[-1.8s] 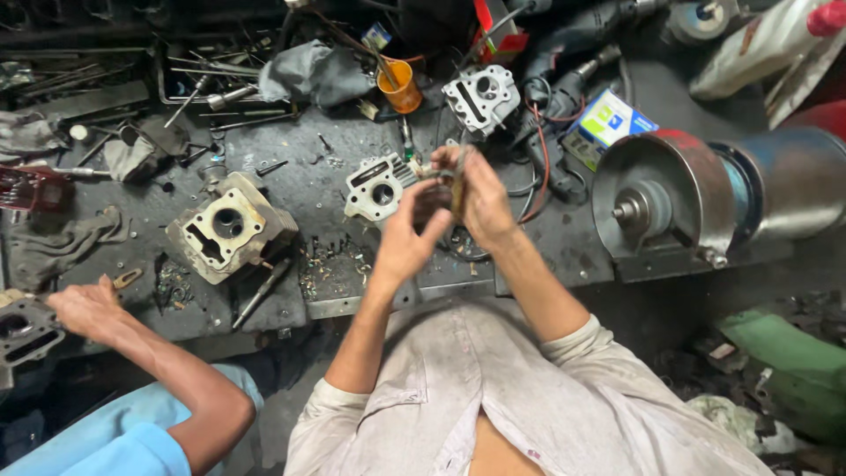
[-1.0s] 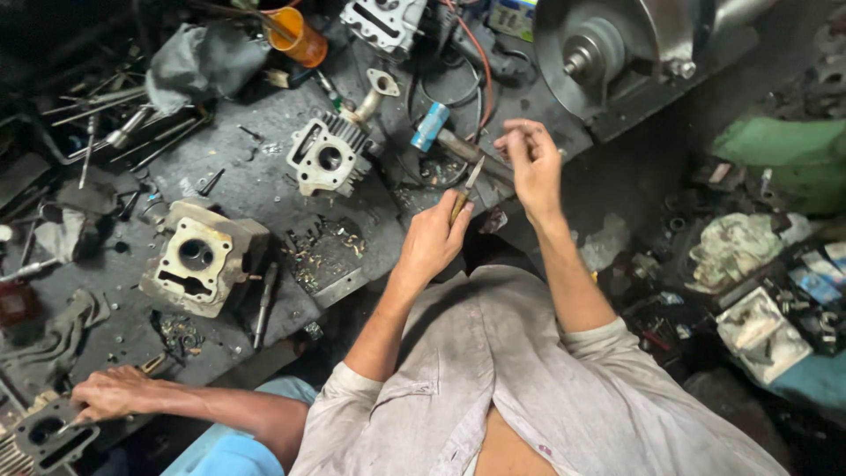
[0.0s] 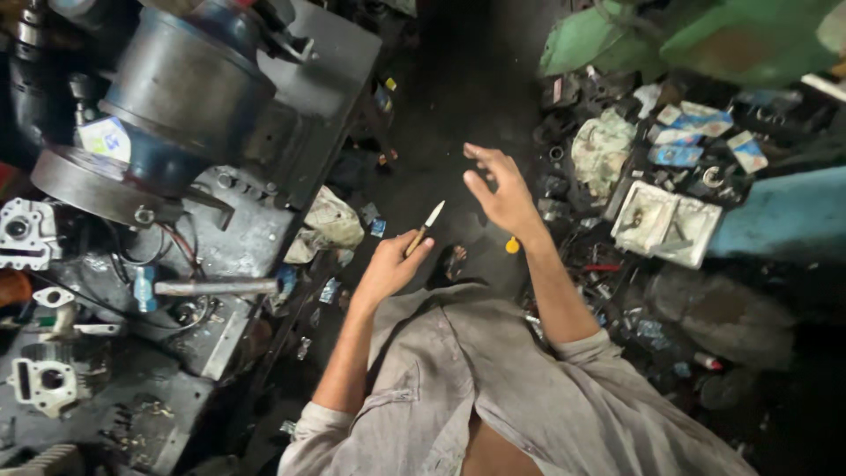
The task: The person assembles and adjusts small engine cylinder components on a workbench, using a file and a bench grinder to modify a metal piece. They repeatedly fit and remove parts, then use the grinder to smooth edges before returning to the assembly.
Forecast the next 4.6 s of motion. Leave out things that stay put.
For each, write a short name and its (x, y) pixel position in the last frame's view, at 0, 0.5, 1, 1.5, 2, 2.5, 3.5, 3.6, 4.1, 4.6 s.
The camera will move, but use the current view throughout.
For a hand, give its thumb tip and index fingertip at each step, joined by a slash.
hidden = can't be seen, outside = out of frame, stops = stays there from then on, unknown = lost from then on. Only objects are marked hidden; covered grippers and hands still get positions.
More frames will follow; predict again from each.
small wooden-handled scraper knife: (423, 230) (425, 184) (420, 100) (399, 89) (376, 46) (354, 63) (339, 63) (339, 61) stops
left hand: (430, 242)/(423, 246) (434, 195)/(436, 196) (425, 106)/(421, 112) (406, 90)/(407, 95) (386, 45)/(391, 46) (361, 57)/(351, 62) (350, 60)/(342, 62) (350, 59)/(346, 60) (352, 57)/(348, 57) (353, 51)/(348, 52)
right hand: (472, 179)/(470, 152) (435, 129)/(435, 102) (408, 80)/(381, 47) (441, 54)/(417, 49) (365, 13)/(355, 19) (342, 45)/(338, 44) (325, 45)/(322, 44) stops

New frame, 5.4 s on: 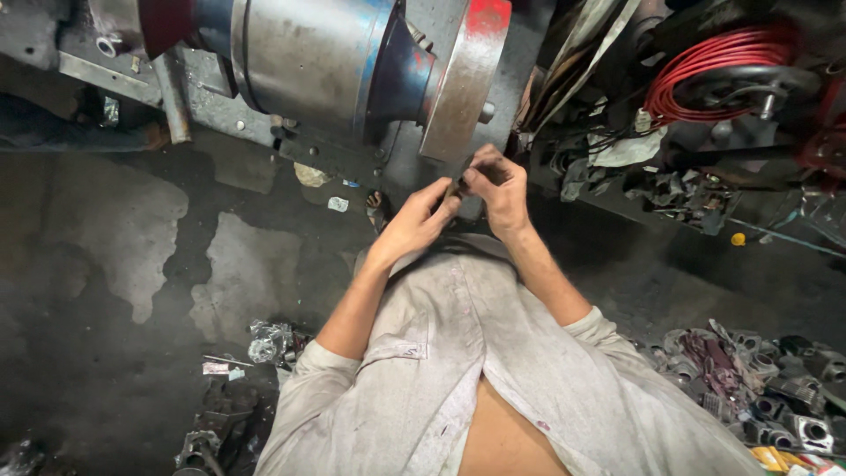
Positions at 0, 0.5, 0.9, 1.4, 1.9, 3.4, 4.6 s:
small wooden-handled scraper knife: (456, 184) (449, 174) (449, 171) (451, 171) (458, 176) (468, 177) (452, 160)
left hand: (459, 201)/(458, 198) (452, 187)/(456, 184) (455, 185)/(462, 171) (461, 185)/(467, 173) (458, 190)/(455, 178) (463, 195)/(459, 171) (450, 169)/(458, 181)
right hand: (466, 174)/(472, 169) (459, 165)/(463, 161) (459, 163)/(462, 158) (461, 165)/(464, 160) (471, 170)/(477, 162) (478, 172)/(482, 170) (465, 154)/(467, 150)

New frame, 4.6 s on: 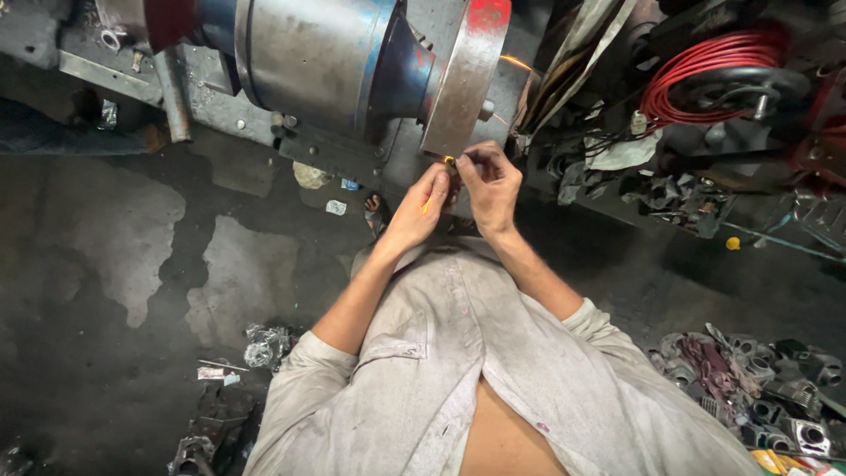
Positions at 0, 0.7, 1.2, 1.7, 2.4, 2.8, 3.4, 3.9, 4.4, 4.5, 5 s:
small wooden-handled scraper knife: (448, 167) (463, 178) (450, 168) (450, 163) (469, 178) (458, 175) (449, 165) (454, 169) (466, 177) (462, 175) (452, 166)
left hand: (446, 176)/(453, 188) (456, 191)/(455, 185) (449, 173)/(449, 191) (447, 175)/(455, 188) (462, 190)/(458, 183) (454, 178)/(458, 186) (446, 170)/(449, 186) (457, 174)/(466, 181) (463, 189)/(457, 179) (460, 186)/(458, 179) (453, 178)/(456, 177)
right hand: (461, 161)/(463, 157) (477, 172)/(478, 169) (465, 164)/(467, 161) (462, 158)/(464, 155) (482, 176)/(483, 170) (471, 168)/(474, 165) (460, 161)/(462, 157) (466, 160)/(469, 158) (484, 179)/(480, 170) (472, 171)/(478, 172) (461, 163)/(465, 161)

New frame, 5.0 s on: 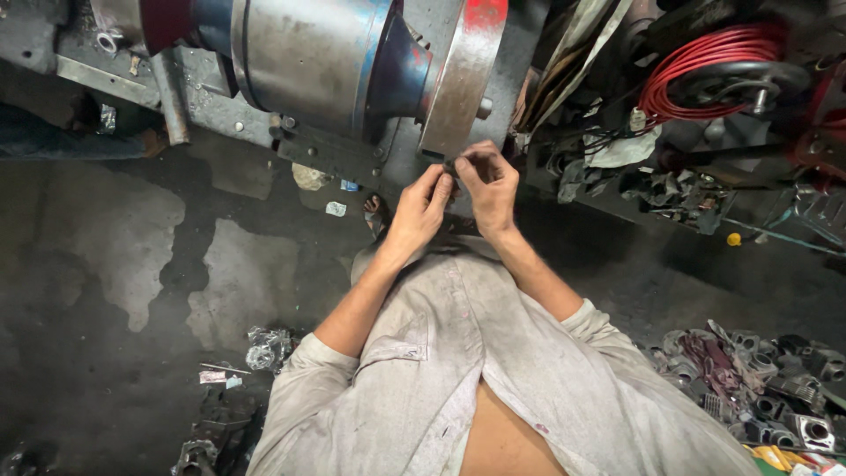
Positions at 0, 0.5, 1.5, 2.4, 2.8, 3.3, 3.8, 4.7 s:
small wooden-handled scraper knife: (449, 167) (449, 164) (455, 168) (449, 164) (464, 176) (451, 166) (447, 162) (457, 175)
left hand: (451, 178)/(454, 177) (453, 178)/(459, 170) (446, 174)/(456, 181) (444, 173)/(461, 169) (463, 197)/(455, 181) (444, 172)/(452, 178) (443, 173)/(456, 180) (452, 191)/(451, 184)
right hand: (459, 163)/(463, 161) (459, 159)/(462, 158) (461, 167)/(469, 166) (459, 161)/(459, 157) (479, 176)/(478, 167) (462, 165)/(465, 161) (458, 162)/(459, 160) (466, 171)/(469, 167)

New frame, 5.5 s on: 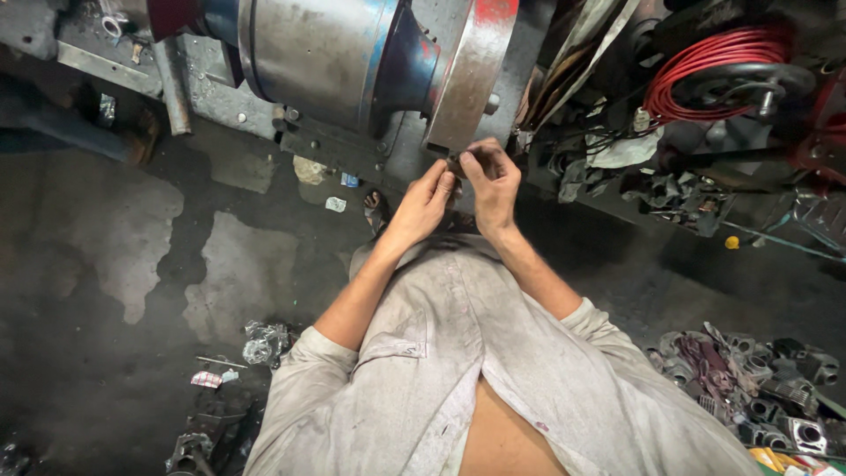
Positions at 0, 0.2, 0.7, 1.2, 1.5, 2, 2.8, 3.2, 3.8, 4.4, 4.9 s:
small wooden-handled scraper knife: (452, 161) (452, 160) (453, 160) (460, 169) (452, 164) (452, 161) (476, 178) (451, 167) (451, 161) (489, 182) (463, 188)
left hand: (454, 174)/(452, 182) (455, 174)/(455, 181) (461, 178)/(463, 167) (457, 183)/(457, 185) (446, 175)/(455, 181) (452, 175)/(464, 173) (468, 197)/(466, 186) (449, 177)/(454, 177) (450, 176)/(461, 174) (475, 204)/(472, 188) (461, 212)/(457, 196)
right hand: (465, 158)/(468, 156) (465, 157)/(467, 154) (466, 159)/(466, 156) (473, 167)/(478, 164) (463, 160)/(467, 158) (464, 157)/(466, 155) (487, 176)/(486, 174) (462, 165)/(465, 162) (463, 160)/(464, 158) (502, 181)/(498, 175) (465, 193)/(447, 184)

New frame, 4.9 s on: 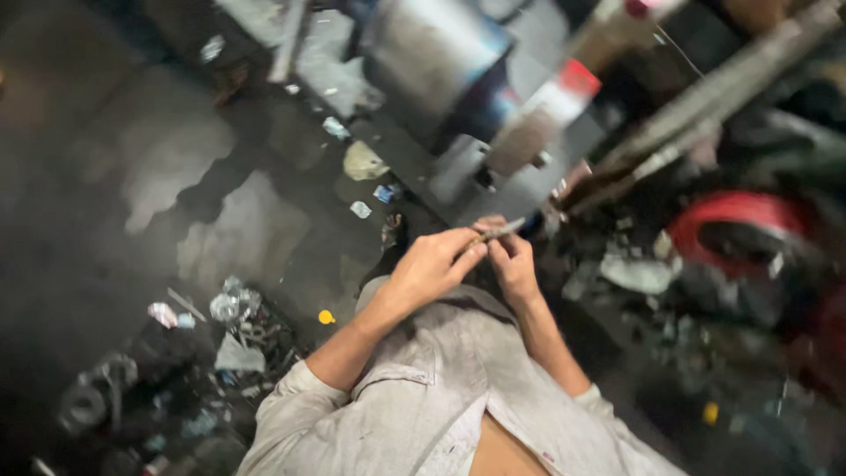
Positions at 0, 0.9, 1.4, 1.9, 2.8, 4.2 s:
small wooden-handled scraper knife: (492, 234) (284, 183) outside outside outside outside
left hand: (483, 250)/(485, 236) (282, 215)/(275, 208) (170, 199)/(173, 188) (128, 87)/(138, 80) outside outside
right hand: (490, 241)/(478, 227) (299, 175)/(293, 181) outside outside outside outside

